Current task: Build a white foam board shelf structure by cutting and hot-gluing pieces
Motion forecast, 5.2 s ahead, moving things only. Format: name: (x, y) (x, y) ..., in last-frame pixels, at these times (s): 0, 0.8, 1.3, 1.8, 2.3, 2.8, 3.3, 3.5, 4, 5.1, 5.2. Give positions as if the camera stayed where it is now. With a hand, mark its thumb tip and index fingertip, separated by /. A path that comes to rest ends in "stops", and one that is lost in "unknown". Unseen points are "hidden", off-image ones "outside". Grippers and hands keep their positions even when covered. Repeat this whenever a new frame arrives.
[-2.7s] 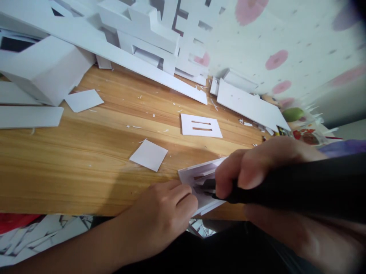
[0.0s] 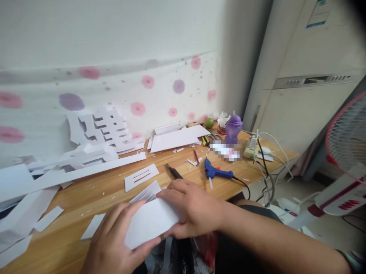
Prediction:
black utility knife: (174, 173) (174, 173) (174, 173) (174, 173) (174, 173) (169, 177) (123, 186) (127, 185) (130, 187) (139, 192) (140, 192)
white foam board strip panel: (152, 221) (155, 203) (151, 207) (156, 186) (141, 161) (141, 161) (146, 166) (147, 166) (146, 166) (134, 160) (133, 160)
left hand: (153, 230)/(143, 204) (161, 217)/(148, 191) (161, 224)/(146, 193) (145, 198)/(145, 175) (137, 171)/(129, 157) (134, 175)/(126, 161) (138, 178)/(132, 164) (138, 178)/(133, 164) (137, 178)/(132, 164) (128, 173)/(119, 164) (127, 172)/(116, 163)
right hand: (164, 243)/(155, 198) (164, 227)/(157, 188) (161, 229)/(154, 190) (175, 194)/(171, 159) (198, 173)/(195, 167) (179, 182)/(174, 174) (148, 181)/(155, 192) (148, 179)/(156, 191) (147, 181)/(154, 191) (146, 188)/(152, 197) (146, 189)/(153, 197)

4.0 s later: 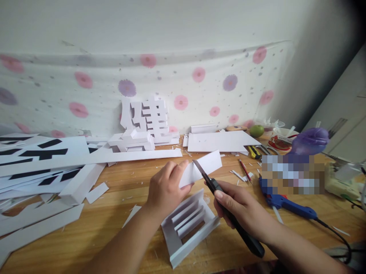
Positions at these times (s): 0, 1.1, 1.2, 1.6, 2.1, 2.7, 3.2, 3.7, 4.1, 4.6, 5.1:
black utility knife: (230, 211) (230, 216) (231, 216) (238, 186) (241, 188) (252, 194) stops
blue hot glue gun: (284, 202) (284, 202) (284, 202) (284, 202) (284, 202) (284, 202) (284, 202) (284, 202) (278, 196) (303, 182) (245, 190)
white foam board strip panel: (200, 168) (192, 158) (191, 158) (164, 146) (201, 179) (214, 197) (227, 170) (218, 215) (183, 166) (181, 169) (184, 174)
small white foam board offcut: hidden hidden hidden hidden hidden (190, 195) (151, 166) (123, 180) stops
left hand: (187, 178)/(186, 162) (182, 171)/(178, 159) (180, 170)/(175, 158) (165, 158)/(152, 148) (188, 188)/(190, 169) (203, 213)/(197, 178) (158, 173)/(152, 160) (219, 204)/(214, 199) (182, 169)/(178, 168) (179, 174)/(177, 172) (181, 179)/(179, 180)
right hand: (212, 191)/(214, 204) (210, 200)/(212, 212) (211, 201)/(213, 213) (224, 181)/(227, 182) (220, 193)/(220, 161) (218, 231)/(210, 173) (223, 179)/(223, 158) (214, 233)/(205, 183) (279, 199)/(279, 191) (282, 189)/(271, 180) (231, 205)/(220, 200)

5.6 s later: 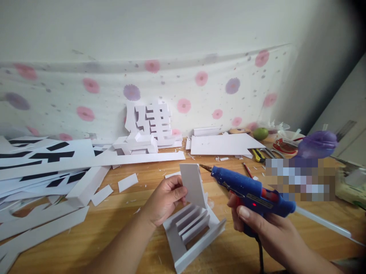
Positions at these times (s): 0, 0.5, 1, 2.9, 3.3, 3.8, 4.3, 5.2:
blue hot glue gun: (252, 195) (251, 196) (251, 201) (253, 223) (255, 226) (255, 238) (282, 195) hidden
white foam board strip panel: (193, 184) (193, 185) (191, 184) (182, 173) (184, 175) (184, 173) (180, 165) (199, 210)
left hand: (189, 188)/(189, 188) (189, 190)/(189, 189) (188, 189)/(187, 190) (178, 180)/(178, 182) (180, 182)/(177, 183) (181, 181)/(178, 181) (180, 175)/(179, 175) (187, 209)/(181, 216)
right hand: (236, 206)/(228, 206) (236, 208)/(230, 214) (235, 214)/(233, 224) (237, 236)/(244, 245) (241, 240)/(245, 243) (253, 246)/(255, 247) (298, 210)/(284, 195) (215, 205)/(207, 193)

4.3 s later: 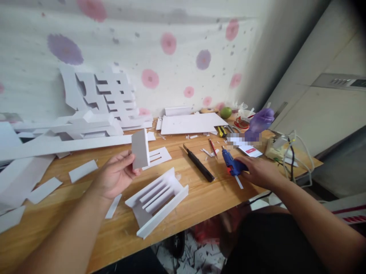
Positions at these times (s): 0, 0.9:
white foam board strip panel: (141, 148) (157, 189)
left hand: (139, 158)/(140, 159) (146, 191)/(140, 198)
right hand: (242, 173)/(235, 163) (173, 181)/(165, 172)

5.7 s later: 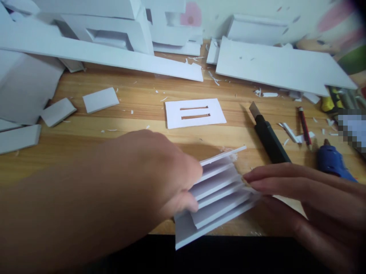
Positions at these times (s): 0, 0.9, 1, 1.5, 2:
white foam board strip panel: (222, 208) (214, 212) stops
right hand: (271, 207)/(254, 195) (254, 217)/(231, 216) (255, 219)/(233, 218) (249, 218)/(231, 219) (246, 217)/(232, 222)

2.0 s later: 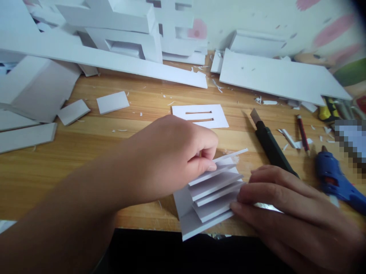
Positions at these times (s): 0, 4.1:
white foam board strip panel: (218, 208) (215, 199)
left hand: (209, 161)/(195, 172) (196, 167)/(193, 171)
right hand: (249, 211)/(236, 216) (285, 196)/(271, 193)

